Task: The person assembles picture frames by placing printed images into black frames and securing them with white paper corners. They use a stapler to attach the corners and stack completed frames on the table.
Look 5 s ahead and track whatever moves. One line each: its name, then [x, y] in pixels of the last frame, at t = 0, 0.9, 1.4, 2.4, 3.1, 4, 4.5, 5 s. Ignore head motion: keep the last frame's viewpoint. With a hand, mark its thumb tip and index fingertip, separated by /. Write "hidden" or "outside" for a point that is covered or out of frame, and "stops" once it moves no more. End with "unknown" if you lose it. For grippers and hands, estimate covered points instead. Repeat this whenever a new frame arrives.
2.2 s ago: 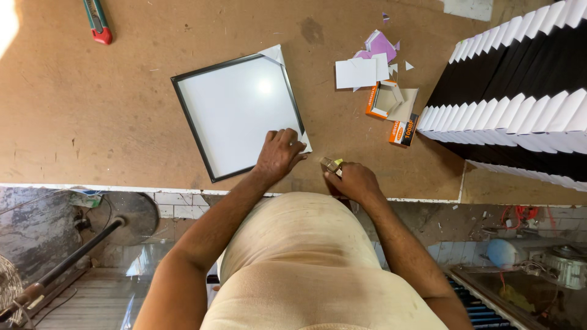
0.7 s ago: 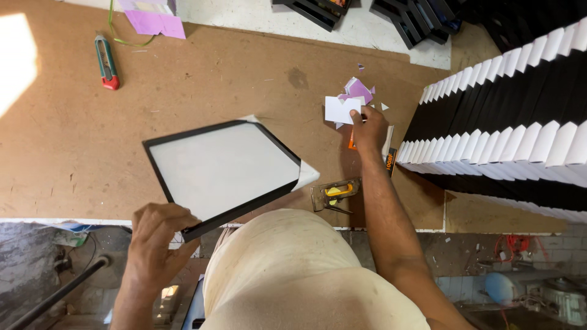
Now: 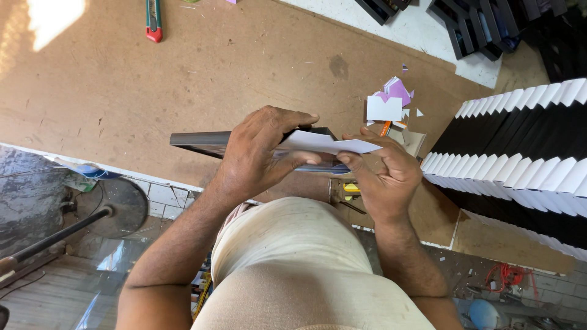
black-framed peacock picture: [261, 154] [267, 160] [263, 126] [257, 128] [258, 132] [274, 142] [279, 144] [289, 139]
metal and yellow staple gun: [349, 191] [349, 191] [352, 183] [329, 171] [359, 180] stops
white paper corner: hidden hidden [312, 81] [296, 81] [297, 82] hidden hidden hidden
white paper corner: [326, 144] [318, 167] [314, 158] [313, 163] [317, 166] hidden hidden hidden
white paper corner: [384, 108] [384, 108] [384, 108] [384, 108] [387, 100] [341, 125] [343, 134] [355, 121]
left hand: [314, 161]/[309, 118] [310, 183]/[313, 148] [309, 175]/[308, 161] [310, 178]/[308, 167] [226, 195]/[226, 184] [318, 142]/[313, 100] [313, 158]/[304, 139] [318, 149]/[321, 124]
right hand: [346, 154]/[358, 142] [313, 147]/[304, 158] [335, 201]/[347, 180] [316, 182]/[330, 187] [387, 107]/[404, 109] [344, 148]/[356, 136] [332, 156]/[340, 143] [372, 144]/[370, 153]

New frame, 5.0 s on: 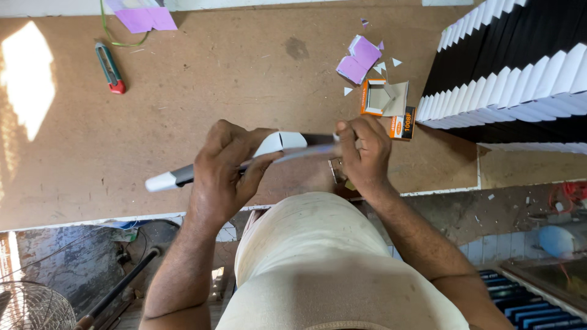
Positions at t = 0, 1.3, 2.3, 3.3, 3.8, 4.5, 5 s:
black-framed peacock picture: [248, 163] [246, 130] outside outside outside outside outside
metal and yellow staple gun: [338, 171] [326, 166] [385, 136] stops
white paper corner: hidden [190, 107] hidden outside hidden hidden outside
white paper corner: [283, 142] [310, 153] outside outside outside outside outside
left hand: [281, 161]/[274, 136] [311, 168]/[305, 158] outside outside/[584, 2] outside unknown
right hand: [342, 126]/[344, 134] [317, 171]/[333, 171] outside [584, 75]/[540, 66] outside outside outside

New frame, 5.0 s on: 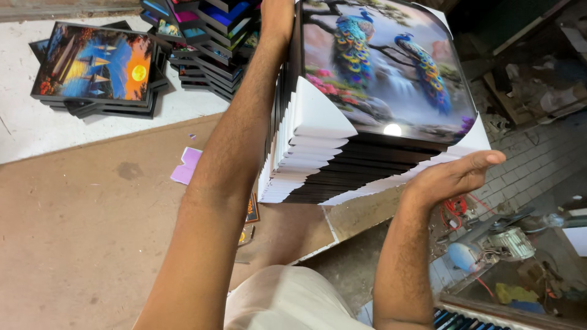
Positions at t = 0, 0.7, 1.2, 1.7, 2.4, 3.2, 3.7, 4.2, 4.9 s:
black-framed peacock picture: [385, 72] [399, 52] hidden hidden hidden hidden hidden hidden hidden
black-framed sunset sailboat picture: [94, 63] [94, 63] [78, 90] outside outside outside outside outside [35, 270]
metal and yellow staple gun: [246, 236] [246, 236] [246, 236] [246, 236] [246, 236] [246, 236] hidden hidden [231, 242]
white paper corner: [319, 114] [391, 106] hidden hidden hidden hidden hidden hidden hidden
white paper corner: hidden hidden hidden hidden [200, 176] [89, 271] [100, 293] [110, 287] [193, 240]
right hand: [501, 156]/[463, 167] [401, 188]/[425, 187] [318, 255]/[328, 253] [244, 220]/[248, 217] [201, 179]/[202, 175] [124, 263]/[122, 252] [125, 288]/[124, 269] [158, 247]/[171, 250] [235, 248]/[246, 238]

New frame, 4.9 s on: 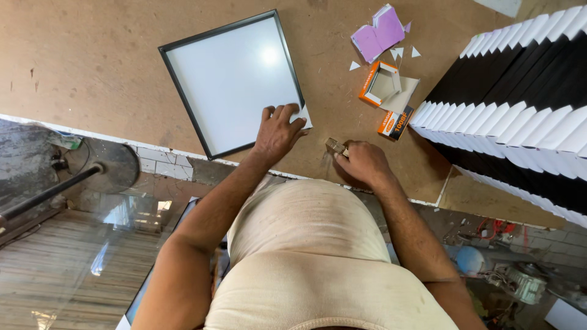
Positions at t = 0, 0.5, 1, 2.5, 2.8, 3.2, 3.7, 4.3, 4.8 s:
black-framed sunset sailboat picture: [233, 84] [229, 86] [237, 82] [152, 163] [145, 152] [159, 157] [182, 88] [205, 77] [206, 80]
metal and yellow staple gun: [338, 148] [317, 133] [343, 143] hidden [279, 169] [279, 169] [331, 154] [299, 141] [285, 137]
white paper corner: [304, 117] [303, 119] [306, 121] hidden hidden hidden [236, 28] [251, 13] [249, 16]
white paper corner: hidden hidden hidden [226, 146] [200, 141] [209, 167] [254, 125] [277, 122] [277, 123]
left hand: [306, 135]/[301, 125] [305, 136]/[299, 124] [258, 160]/[245, 140] [218, 156]/[182, 115] [190, 167]/[170, 153] [200, 185]/[197, 147] [248, 144]/[248, 126] [277, 138]/[272, 128] [275, 139]/[272, 127]
right hand: [336, 156]/[349, 153] [309, 139]/[327, 141] [339, 128]/[359, 129] [265, 152]/[269, 139] [240, 165]/[247, 144] [212, 140]/[210, 157] [328, 166]/[342, 147] [295, 151]/[313, 151] [280, 142]/[297, 147]

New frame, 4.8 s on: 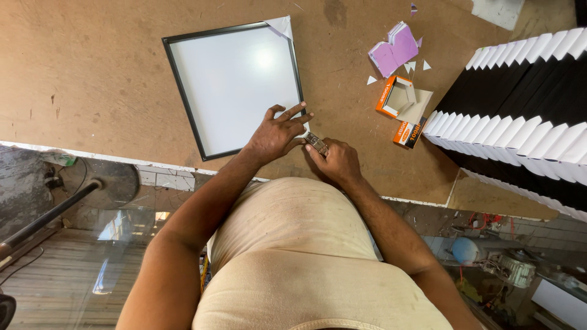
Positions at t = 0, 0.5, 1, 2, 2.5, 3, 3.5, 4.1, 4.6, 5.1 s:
black-framed sunset sailboat picture: [236, 88] [227, 102] [249, 150] [239, 162] [248, 167] [237, 86] [233, 80] [241, 78] [221, 114] [239, 158]
metal and yellow staple gun: [317, 144] [352, 157] [352, 157] [352, 157] [348, 157] [346, 156] [320, 140] [333, 143] [343, 155] [343, 155]
white paper corner: [281, 26] [271, 40] hidden hidden hidden [171, 32] [165, 36] [176, 31] [143, 66] [112, 169]
white paper corner: [305, 129] [293, 144] [354, 131] hidden hidden [285, 25] [278, 15] [287, 15] [262, 41] hidden
white paper corner: hidden hidden [412, 46] [292, 139] [305, 178] [302, 130] [302, 124] [305, 121] [298, 144] hidden
left hand: [303, 145]/[299, 133] [206, 177]/[200, 162] [223, 166]/[227, 160] [293, 171]/[284, 153] [299, 196]/[308, 155] [304, 141]/[300, 131] [303, 139]/[299, 125] [273, 148]/[268, 125] [191, 189]/[192, 178] [279, 156]/[272, 117]
right hand: [309, 148]/[324, 153] [374, 86]/[396, 75] [412, 48]/[415, 47] [326, 165]/[339, 147] [301, 145]/[299, 158] [337, 175]/[347, 152] [314, 150]/[330, 150] [321, 147]/[338, 148] [381, 61]/[393, 50] [418, 77]/[415, 75]

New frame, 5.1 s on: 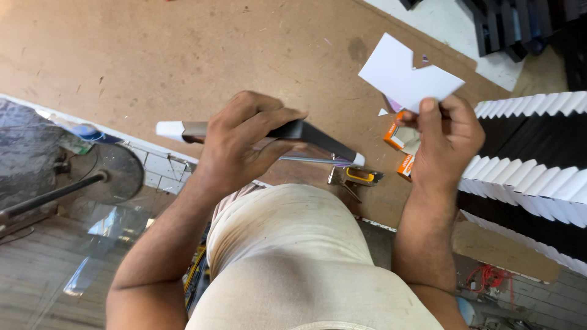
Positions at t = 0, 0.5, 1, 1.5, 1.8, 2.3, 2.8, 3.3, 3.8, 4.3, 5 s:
black-framed sunset sailboat picture: [266, 142] [253, 149] [260, 147] [258, 126] [261, 102] [259, 99] [259, 99] [308, 129] outside outside hidden
metal and yellow staple gun: [356, 177] [356, 177] [356, 177] [356, 177] [347, 175] [325, 165] [330, 165] [384, 193] [399, 162] stops
white paper corner: [170, 130] [164, 139] [179, 132] [170, 123] [216, 154] [221, 154] [220, 154] [380, 213] outside outside hidden
white paper corner: [408, 78] [309, 137] [312, 151] [316, 127] [316, 146] [313, 147] [313, 146] [328, 84] outside outside hidden
left hand: [299, 147]/[299, 111] [303, 146]/[288, 111] [302, 166]/[293, 145] [306, 148]/[311, 121] [315, 156]/[315, 147] [312, 160]/[308, 150] [303, 162]/[305, 145] [257, 148]/[254, 135] unknown
right hand: [424, 104]/[421, 103] [333, 149]/[344, 136] [321, 149]/[324, 142] [351, 146]/[359, 144] [342, 194]/[355, 176] [321, 171]/[334, 174] [324, 167]/[336, 173] [369, 199]/[420, 175] outside outside [450, 237]/[462, 240]

